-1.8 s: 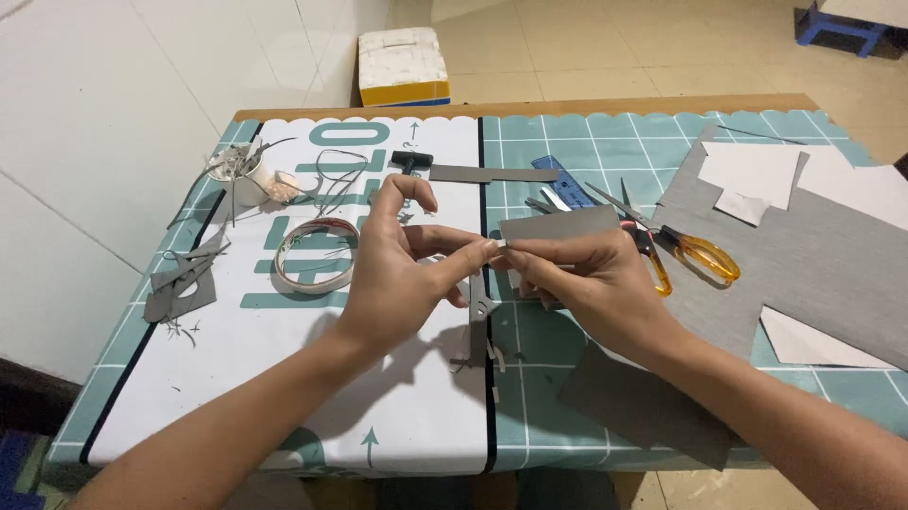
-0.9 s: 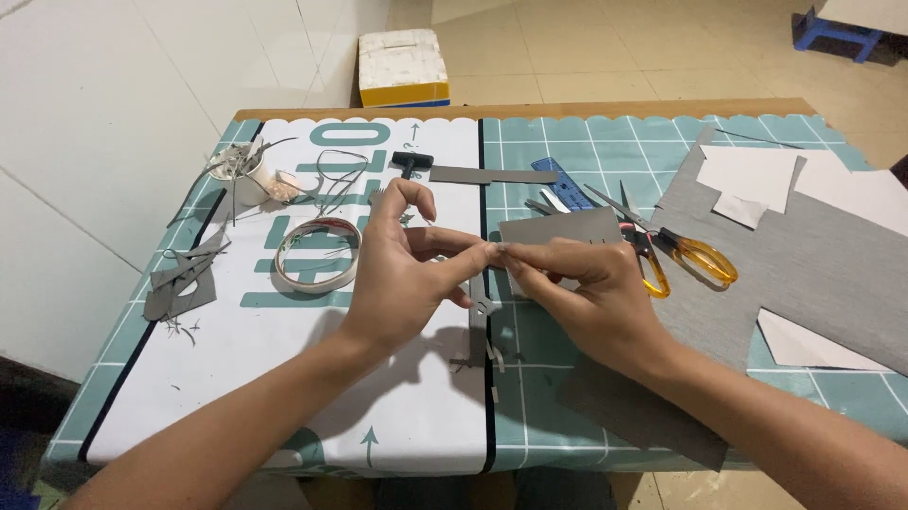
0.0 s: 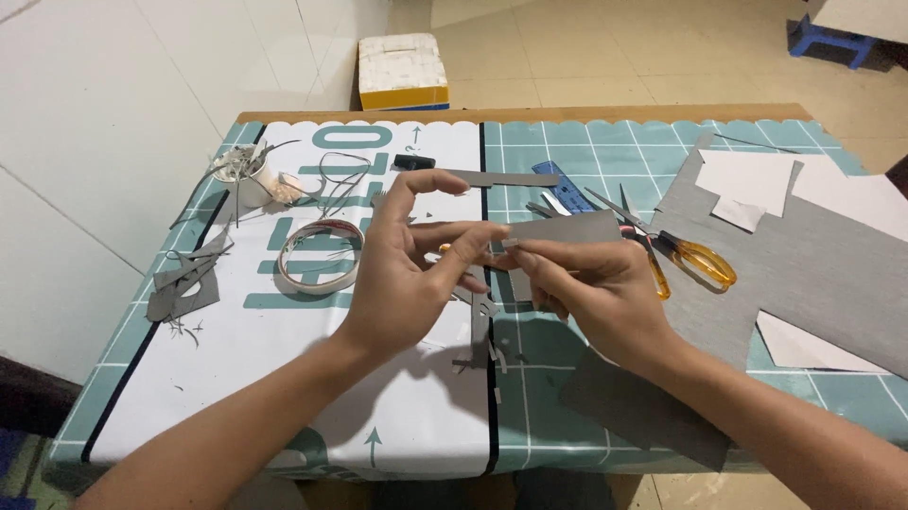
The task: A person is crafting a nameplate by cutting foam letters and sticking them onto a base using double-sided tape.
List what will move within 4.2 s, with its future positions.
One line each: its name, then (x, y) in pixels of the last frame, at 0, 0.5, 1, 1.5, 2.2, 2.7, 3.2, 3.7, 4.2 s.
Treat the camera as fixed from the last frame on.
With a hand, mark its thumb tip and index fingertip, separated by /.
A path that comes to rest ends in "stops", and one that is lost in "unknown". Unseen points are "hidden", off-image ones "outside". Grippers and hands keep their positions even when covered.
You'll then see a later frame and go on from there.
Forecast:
small gray foam letter: (508, 244) (503, 254) (503, 260) (510, 260) stops
left hand: (491, 235)/(466, 190) (497, 253)/(442, 219) (498, 250)/(464, 215) (508, 274)/(485, 242) (503, 271)/(472, 231) (500, 262)/(461, 233) (500, 266)/(457, 238) (503, 272)/(461, 247) (502, 266)/(450, 242)
right hand: (527, 261)/(505, 249) (513, 268)/(497, 258) (516, 268)/(501, 265) (518, 270)/(502, 264) (520, 279)/(499, 282) (520, 270)/(499, 275) (520, 269)/(499, 285) (517, 272)/(494, 274) (519, 270)/(496, 273)

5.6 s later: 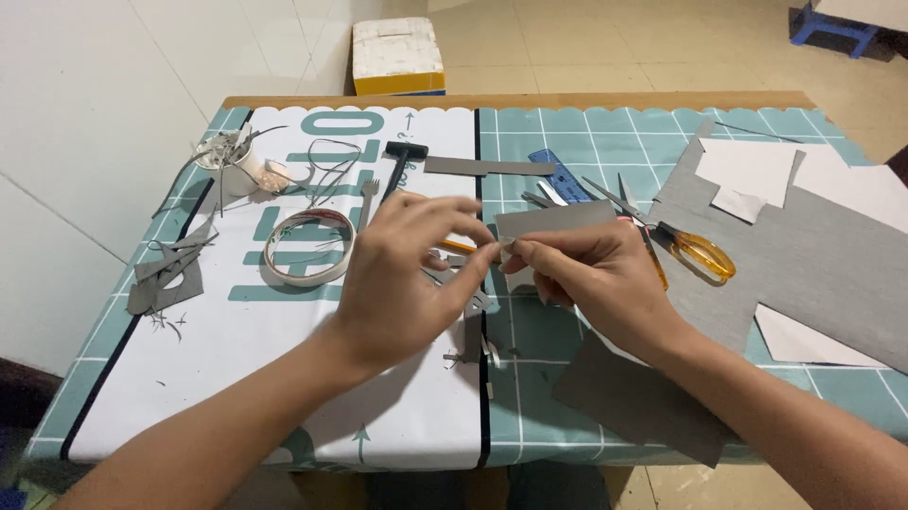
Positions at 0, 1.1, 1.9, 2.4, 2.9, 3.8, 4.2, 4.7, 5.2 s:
left hand: (497, 254)/(492, 240) (502, 275)/(479, 192) (486, 295)/(489, 201) (479, 250)/(467, 173) (486, 270)/(482, 176) (484, 254)/(479, 180) (499, 275)/(484, 206) (499, 258)/(472, 188) (489, 246)/(472, 181)
right hand: (523, 243)/(506, 268) (514, 267)/(491, 257) (533, 239)/(515, 259) (528, 250)/(507, 270) (530, 247)/(508, 257) (533, 243)/(516, 261) (521, 259)/(506, 279) (518, 265)/(491, 265) (521, 266)/(493, 265)

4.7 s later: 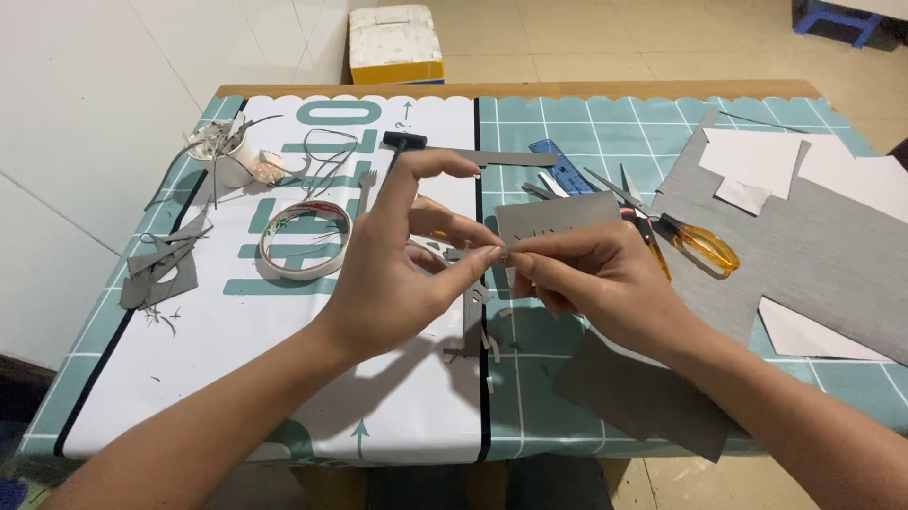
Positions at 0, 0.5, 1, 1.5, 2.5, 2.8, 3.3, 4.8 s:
small gray foam letter: (505, 255) (505, 253) (507, 256) (511, 264) (507, 260) (498, 256) (500, 286) (502, 230)
left hand: (500, 253)/(473, 180) (489, 240)/(472, 173) (486, 271)/(489, 186) (488, 282)/(501, 218) (504, 259)/(471, 180) (497, 259)/(456, 188) (499, 287)/(484, 202) (496, 236)/(493, 181)
right hand: (519, 259)/(491, 259) (522, 261)/(494, 259) (523, 256)/(500, 270) (524, 261)/(505, 274) (523, 260)/(500, 275) (536, 247)/(509, 225) (504, 288)/(497, 311) (519, 230)/(493, 219)

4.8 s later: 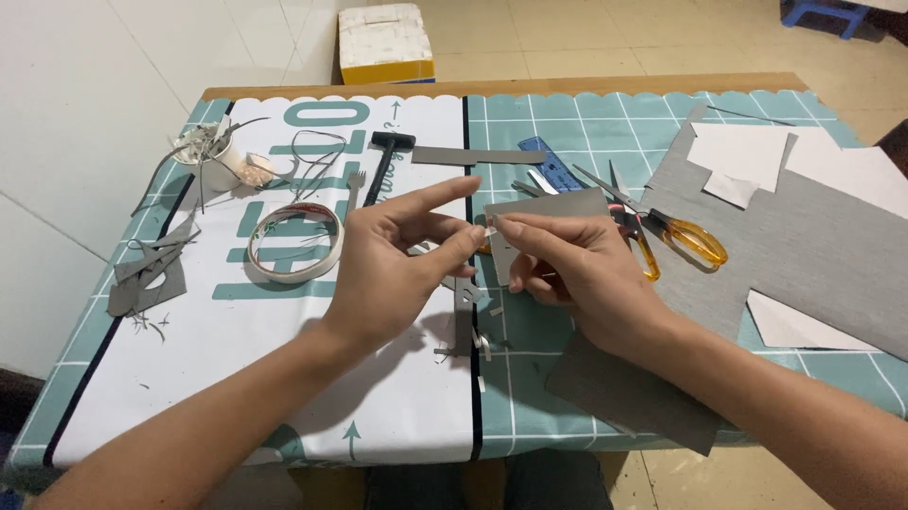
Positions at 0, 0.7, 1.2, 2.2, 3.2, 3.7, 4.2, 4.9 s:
small gray foam letter: (490, 228) (489, 224) (489, 225) (497, 245) (497, 240) (490, 253) (488, 257) (497, 245)
left hand: (483, 234)/(479, 179) (484, 233)/(482, 177) (482, 231)/(477, 174) (482, 250)/(489, 209) (487, 257)/(495, 243) (484, 258)/(489, 263) (476, 258)/(486, 251) (484, 278)/(482, 246)
right hand: (507, 228)/(481, 218) (506, 231)/(479, 225) (511, 236)/(480, 229) (509, 247)/(495, 259) (512, 244)/(489, 251) (508, 260)/(487, 244) (507, 261)/(485, 249) (519, 249)/(493, 241)

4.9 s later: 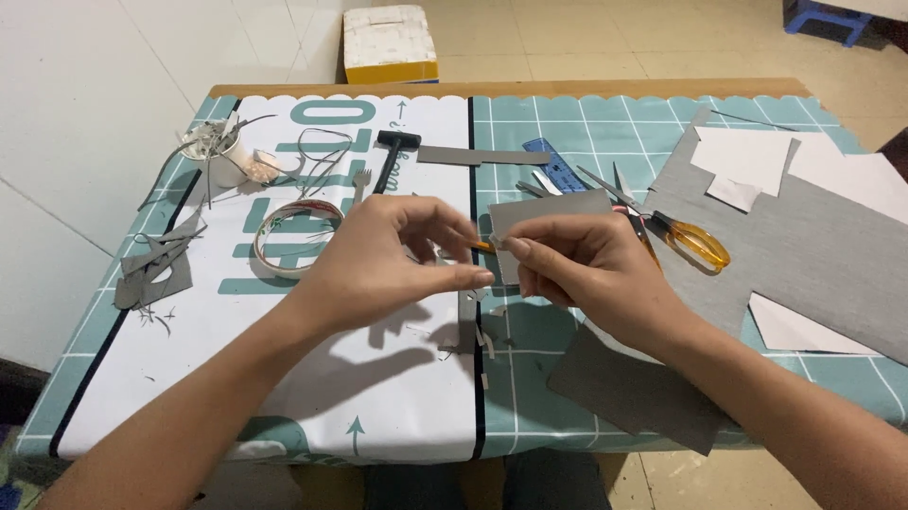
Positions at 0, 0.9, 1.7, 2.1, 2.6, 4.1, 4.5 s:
small gray foam letter: (499, 244) (512, 228) (506, 252) (517, 263) (515, 258) (509, 256) (505, 249)
left hand: (487, 276)/(485, 244) (487, 263)/(510, 224) (480, 265)/(507, 245) (486, 282)/(506, 265) (497, 272)/(504, 221) (494, 259)/(492, 257) (487, 253)/(495, 256)
right hand: (521, 248)/(496, 240) (525, 232)/(505, 221) (519, 250)/(504, 264) (530, 259)/(518, 271) (533, 259)/(517, 268) (521, 257)/(512, 239) (519, 242)/(509, 240)

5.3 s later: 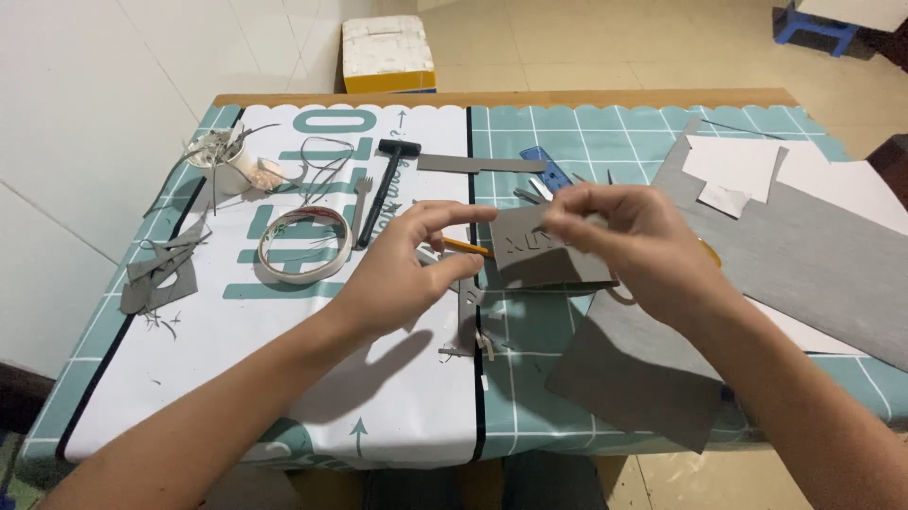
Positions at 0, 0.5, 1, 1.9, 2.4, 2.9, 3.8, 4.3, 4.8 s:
small gray foam letter: (543, 222) (535, 221) (567, 208) (563, 222) (557, 221) (555, 221) hidden hidden hidden
left hand: (475, 258)/(495, 217) (491, 247)/(487, 224) (509, 299)/(531, 252) (511, 310)/(534, 265) (511, 312)/(532, 266) (511, 313)/(532, 266) (510, 314)/(535, 268) (494, 269)/(515, 225) (383, 145)/(398, 108)
right hand: (548, 219)/(544, 234) (547, 214)/(527, 232) (564, 201)/(573, 218) (563, 212)/(566, 224) (558, 211)/(564, 223) (556, 210)/(563, 223) (580, 175)/(571, 172) (559, 214)/(557, 201) (547, 214)/(548, 195)

